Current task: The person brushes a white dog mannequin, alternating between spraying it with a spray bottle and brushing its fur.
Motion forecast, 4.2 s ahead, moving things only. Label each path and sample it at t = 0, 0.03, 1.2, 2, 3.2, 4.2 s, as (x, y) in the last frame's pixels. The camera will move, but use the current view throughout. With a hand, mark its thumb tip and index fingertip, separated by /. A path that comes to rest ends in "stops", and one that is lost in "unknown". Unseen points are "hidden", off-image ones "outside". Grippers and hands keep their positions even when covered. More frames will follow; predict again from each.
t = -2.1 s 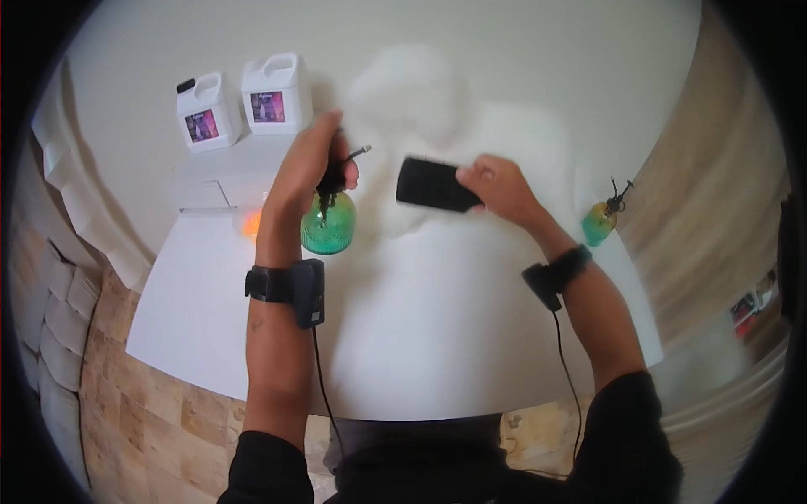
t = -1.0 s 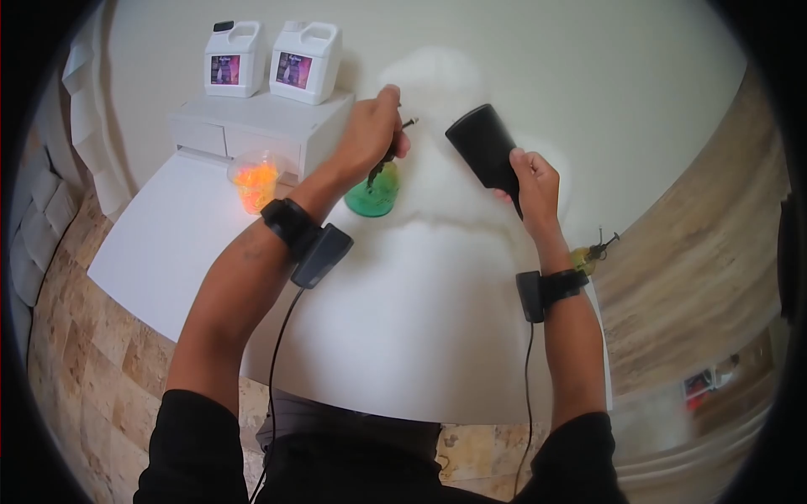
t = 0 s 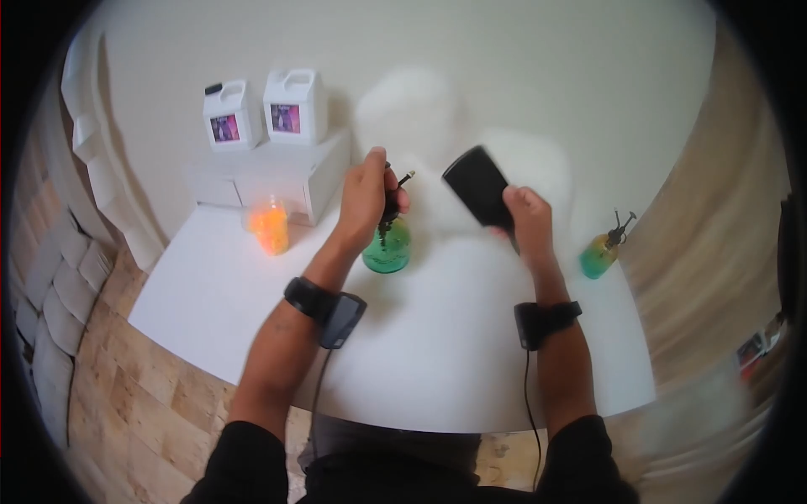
black paddle hairbrush: (487, 197) (495, 187) (512, 169) (485, 173) (415, 131) (418, 126)
green and yellow glass spray bottle: (387, 239) (395, 237) (482, 278) (478, 286) (470, 288) (495, 279)
left hand: (381, 150)/(393, 187) (384, 144)/(396, 180) (489, 223)/(489, 249) (492, 213)/(488, 189) (414, 163)/(387, 147) (415, 158)/(392, 149)
right hand: (507, 186)/(503, 206) (515, 181)/(508, 201) (525, 191)/(521, 188) (504, 197)/(498, 195) (477, 272)/(487, 243) (526, 238)/(512, 243)

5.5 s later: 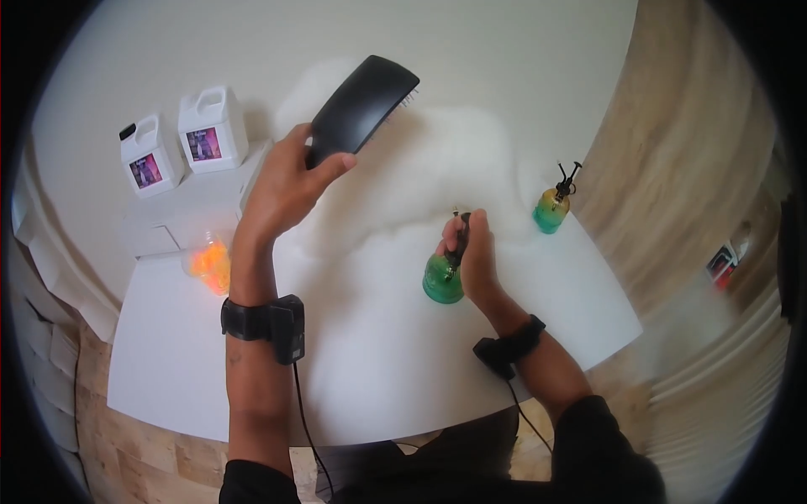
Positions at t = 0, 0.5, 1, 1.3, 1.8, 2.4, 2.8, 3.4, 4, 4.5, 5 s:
black paddle hairbrush: (352, 122) (357, 124) (358, 127) (356, 115) (387, 155) (403, 164) (387, 210) (402, 222) (413, 198) (439, 161) (423, 201)
green and yellow glass spray bottle: (446, 272) (465, 276) (469, 277) (478, 244) (506, 231) (529, 222) (534, 226) (541, 231) (545, 240) (544, 232) (553, 233)
left hand: (355, 156)/(325, 143) (360, 161)/(328, 144) (359, 162)/(328, 147) (357, 152)/(330, 158) (385, 187)/(349, 154) (392, 192)/(361, 151) (365, 239)/(354, 193) (380, 242)/(372, 205) (390, 227)/(375, 187) (421, 193)/(400, 156) (399, 231)/(389, 187)
right hand: (477, 210)/(448, 239) (503, 208)/(469, 235) (505, 209)/(479, 241) (492, 164)/(481, 183) (488, 150)/(481, 175) (527, 140)/(513, 160) unknown

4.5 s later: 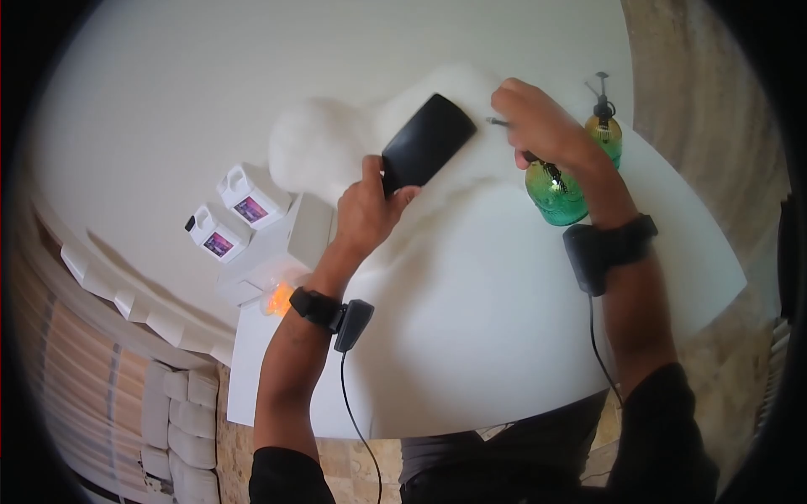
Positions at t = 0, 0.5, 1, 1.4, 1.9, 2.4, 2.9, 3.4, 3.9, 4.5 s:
black paddle hairbrush: (419, 151) (423, 196) (438, 206) (409, 178) (427, 241) (391, 187) (430, 252) (414, 194) (418, 181) (439, 242)
left hand: (414, 191)/(377, 166) (409, 233)/(382, 198) (418, 237)/(398, 204) (391, 200)/(368, 206) (408, 252)/(385, 247) (360, 211)/(354, 223) (402, 261)/(388, 265) (386, 213)/(372, 229) (389, 204)/(380, 221) (411, 251)/(398, 257)
right hand: (496, 100)/(506, 121) (476, 93)/(490, 125) (486, 84)/(502, 115) (485, 91)/(513, 129) (472, 93)/(489, 122) (465, 97)/(485, 124) (464, 93)/(485, 121) (483, 106)/(496, 126) (465, 89)/(488, 130) (461, 101)/(480, 129)

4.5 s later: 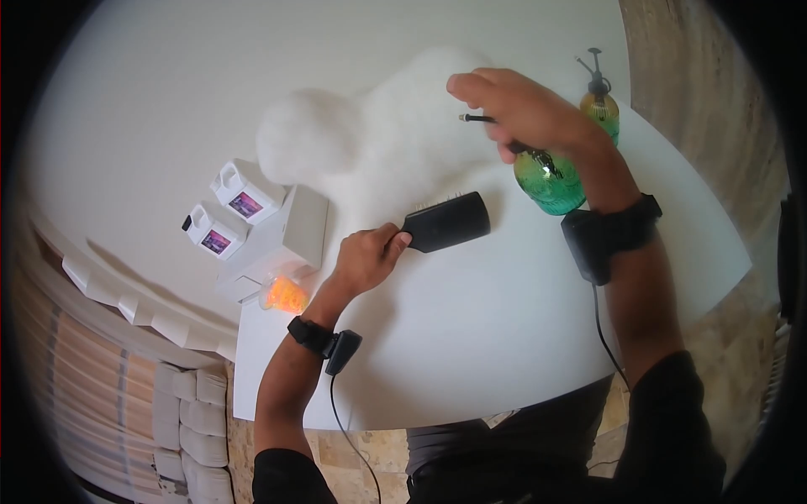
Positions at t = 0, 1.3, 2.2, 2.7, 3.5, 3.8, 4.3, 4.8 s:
black paddle hairbrush: (435, 226) (407, 200) (411, 228) (390, 179) (368, 174) (407, 221) (369, 183) (338, 153)
green and yellow glass spray bottle: (549, 178) (548, 186) (543, 185) (535, 184) (528, 197) stops
left hand: (408, 235)/(395, 242) (378, 215)/(368, 227) (382, 236)/(371, 242) (360, 197)/(351, 213) (341, 198)/(340, 221) (375, 237)/(371, 246) (344, 205)/(345, 233) (313, 180)/(320, 210)
right hand: (449, 84)/(470, 110) (461, 109)/(478, 126) (460, 111)/(480, 124) (457, 94)/(471, 117) (426, 104)/(458, 130) (426, 108)/(458, 132) (427, 110)/(460, 133) (442, 112)/(465, 135)

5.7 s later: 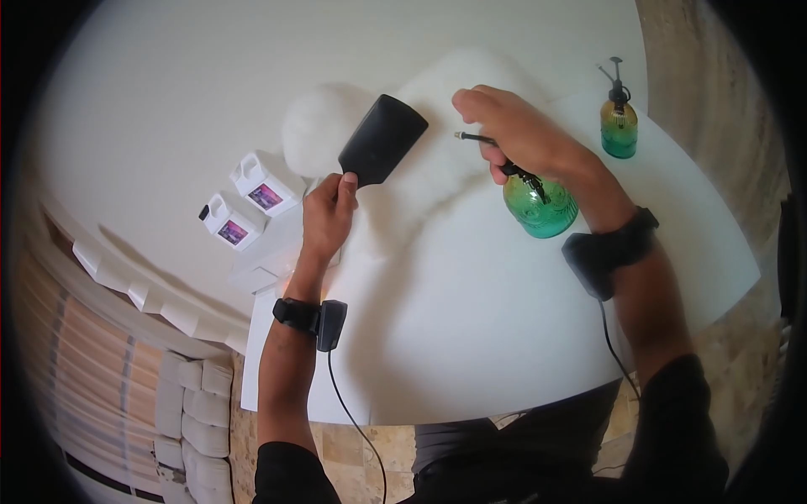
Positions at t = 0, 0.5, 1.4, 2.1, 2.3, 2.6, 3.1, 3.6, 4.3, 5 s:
black paddle hairbrush: (376, 149) (417, 193) (375, 154) (413, 204) (354, 135) (360, 141) (389, 176) (391, 162) (380, 162) (392, 158)
green and yellow glass spray bottle: (538, 200) (526, 207) (524, 206) (529, 206) (521, 199) (520, 191) (520, 207) (520, 207) (524, 203) (531, 208)
left hand: (352, 176)/(351, 197) (386, 212)/(382, 227) (355, 187)/(365, 216) (382, 226)/(383, 251) (332, 166)/(341, 196) (339, 167)/(347, 194) (365, 206)/(369, 231) (369, 192)/(377, 216) (356, 191)/(363, 213) (364, 185)/(365, 204)
right hand: (461, 100)/(477, 133) (437, 106)/(463, 136) (436, 103)/(464, 142) (449, 106)/(470, 135) (460, 107)/(473, 125) (463, 84)/(473, 108) (458, 108)/(466, 127) (444, 97)/(464, 131) (446, 93)/(466, 122) (455, 95)/(469, 130)

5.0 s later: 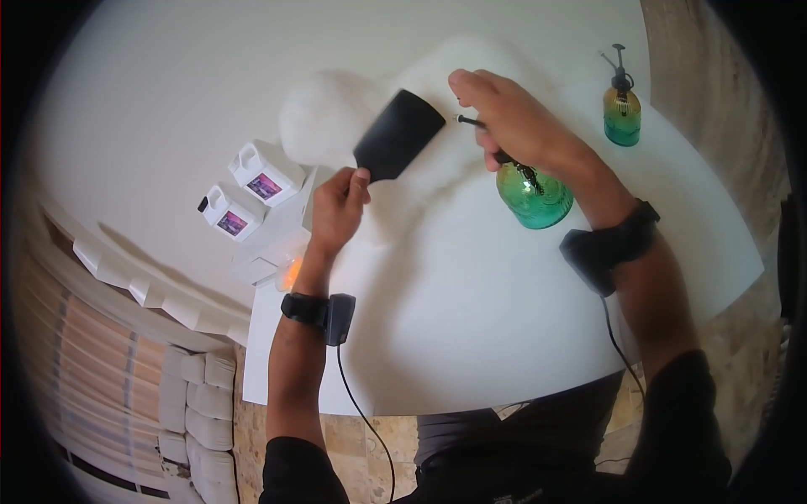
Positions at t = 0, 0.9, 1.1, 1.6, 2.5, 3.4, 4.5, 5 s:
black paddle hairbrush: (391, 144) (428, 194) (424, 197) (403, 152) (404, 144) (421, 194) (415, 160) (432, 208)
green and yellow glass spray bottle: (532, 192) (533, 184) (535, 186) (528, 189) (541, 188) (537, 185) (554, 192) (552, 189)
left hand: (363, 170)/(365, 190) (397, 212)/(393, 228) (392, 214)/(388, 227) (375, 173)/(374, 196) (376, 171)/(377, 191) (390, 212)/(389, 228) (384, 185)/(384, 203) (399, 222)/(394, 230)
right hand: (454, 78)/(468, 113) (465, 70)/(473, 95) (453, 67)/(470, 99) (455, 76)/(479, 114) (455, 73)/(468, 99) (454, 71)/(467, 100) (463, 86)/(484, 114) (465, 80)/(488, 113)

